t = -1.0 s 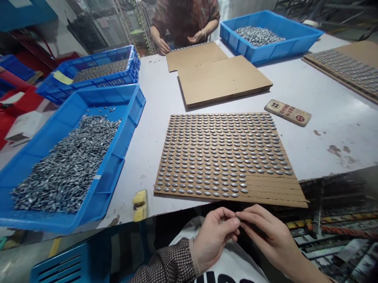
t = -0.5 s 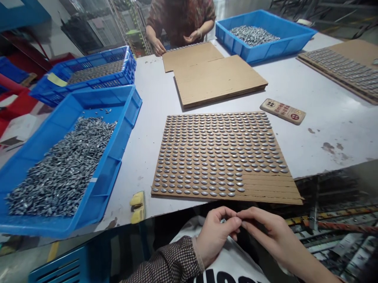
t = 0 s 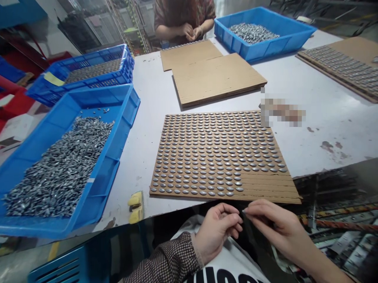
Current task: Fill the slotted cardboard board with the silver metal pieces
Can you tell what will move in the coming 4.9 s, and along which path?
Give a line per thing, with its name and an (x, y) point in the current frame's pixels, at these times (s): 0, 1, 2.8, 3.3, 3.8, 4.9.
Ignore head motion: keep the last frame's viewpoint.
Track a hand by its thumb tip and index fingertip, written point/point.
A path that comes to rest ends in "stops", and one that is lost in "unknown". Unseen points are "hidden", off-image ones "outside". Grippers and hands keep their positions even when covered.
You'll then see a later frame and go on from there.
small handful of silver metal pieces: (221, 223) (221, 226) (225, 242) (222, 243) (224, 241) (223, 237)
left hand: (241, 217)/(238, 215) (221, 202)/(233, 207) (225, 204)/(238, 215) (238, 220)/(234, 219) (240, 220)/(238, 219) (237, 214)/(239, 213)
right hand: (252, 216)/(246, 217) (247, 204)/(239, 197) unknown

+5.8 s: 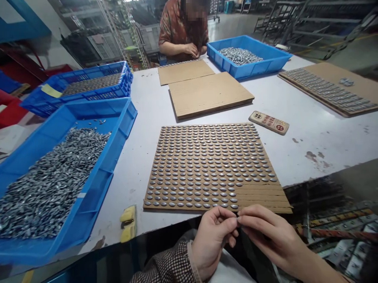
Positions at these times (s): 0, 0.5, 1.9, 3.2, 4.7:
oval silver metal piece: (238, 220) (245, 185) hidden hidden hidden
left hand: (239, 221)/(235, 219) (236, 235)/(235, 229) (251, 218)/(248, 218) (252, 212)/(252, 209) (239, 196)/(247, 198)
right hand: (251, 227)/(238, 220) (256, 189)/(248, 186) (262, 225)/(253, 227) (265, 192)/(255, 184) (274, 187)/(263, 184)

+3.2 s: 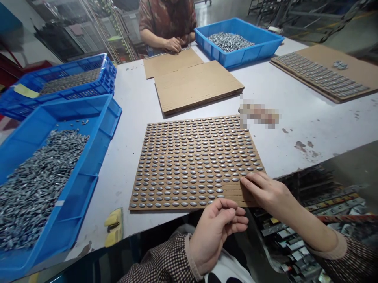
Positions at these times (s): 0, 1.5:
left hand: (235, 211)/(236, 207) (222, 196)/(231, 196)
right hand: (251, 188)/(241, 180) (260, 182)/(250, 180)

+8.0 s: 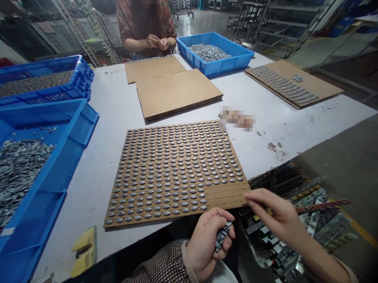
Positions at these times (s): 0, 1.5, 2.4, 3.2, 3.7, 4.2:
large handful of silver metal pieces: (222, 236) (199, 238) (203, 245) (204, 233) (209, 242) (208, 241)
oval silver metal piece: hidden hidden hidden (216, 220) (218, 190) (217, 189)
left hand: (227, 221)/(229, 218) (203, 215)/(211, 223) (213, 226)/(213, 233) (211, 211)/(212, 218) (215, 221)/(216, 223) (215, 222)/(217, 220)
right hand: (252, 204)/(244, 197) (221, 221)/(213, 217) (212, 193)/(208, 192) (221, 221)/(217, 221) (226, 195)/(217, 193) (225, 193)/(215, 191)

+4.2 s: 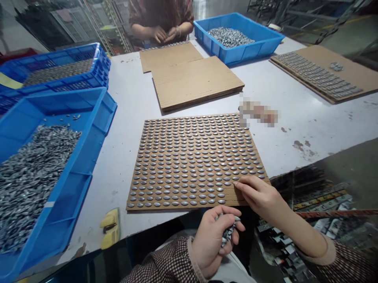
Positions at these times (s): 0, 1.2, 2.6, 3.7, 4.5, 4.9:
large handful of silver metal pieces: (228, 233) (226, 226) (232, 226) (240, 239) (233, 225) (236, 225)
left hand: (236, 215)/(236, 214) (228, 202)/(236, 212) (243, 214)/(244, 221) (242, 216)/(249, 218) (247, 215)/(243, 211) (250, 211)/(244, 213)
right hand: (244, 188)/(233, 185) (259, 211)/(254, 207) (247, 230)/(241, 232) (258, 194)/(251, 190) (257, 204)/(251, 200) (258, 220)/(252, 220)

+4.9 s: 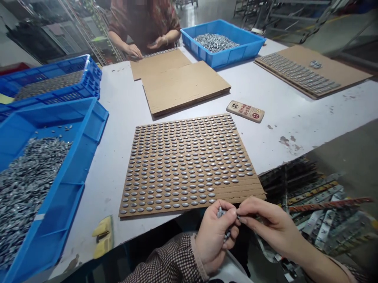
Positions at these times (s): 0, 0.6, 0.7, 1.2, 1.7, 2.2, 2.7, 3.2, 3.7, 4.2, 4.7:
large handful of silver metal pieces: (224, 224) (231, 228) (234, 232) (233, 231) (232, 225) (235, 226) (234, 233) (230, 240) (231, 237) (229, 235) (225, 233)
oval silver metal piece: (238, 216) (248, 188) (245, 183) hidden hidden hidden hidden hidden hidden hidden hidden
left hand: (237, 209)/(232, 212) (236, 212)/(241, 209) (239, 214)/(241, 211) (234, 204)/(245, 217) (226, 195)/(245, 208) (234, 200)/(248, 215) (239, 210)/(246, 217) (235, 221)/(242, 229) (237, 216)/(241, 221) (240, 216)/(245, 220) (234, 217)/(233, 216)
right hand: (245, 217)/(239, 218) (255, 193)/(248, 191) (252, 186)/(247, 185) (246, 183)/(241, 181) (247, 202)/(238, 197) (253, 212)/(236, 204) (263, 188)/(252, 184) (264, 183)/(264, 184) (255, 179)/(252, 179) (255, 180)/(251, 180) (244, 219)/(229, 214)

